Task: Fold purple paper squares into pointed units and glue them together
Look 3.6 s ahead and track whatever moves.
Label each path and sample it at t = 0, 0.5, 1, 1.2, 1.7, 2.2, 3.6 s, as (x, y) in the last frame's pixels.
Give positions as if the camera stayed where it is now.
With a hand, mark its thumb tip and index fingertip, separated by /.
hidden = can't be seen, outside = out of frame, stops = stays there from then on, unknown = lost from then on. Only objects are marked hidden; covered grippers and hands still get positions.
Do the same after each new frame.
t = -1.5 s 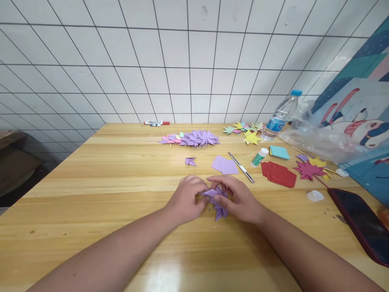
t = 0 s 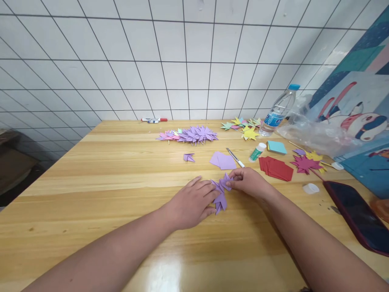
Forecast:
right hand: (227, 184)/(229, 184) (224, 183)/(232, 186) (224, 186)/(236, 190) (224, 187)/(236, 191) (223, 187)/(237, 191) (224, 187)/(233, 187) (223, 185)/(227, 185)

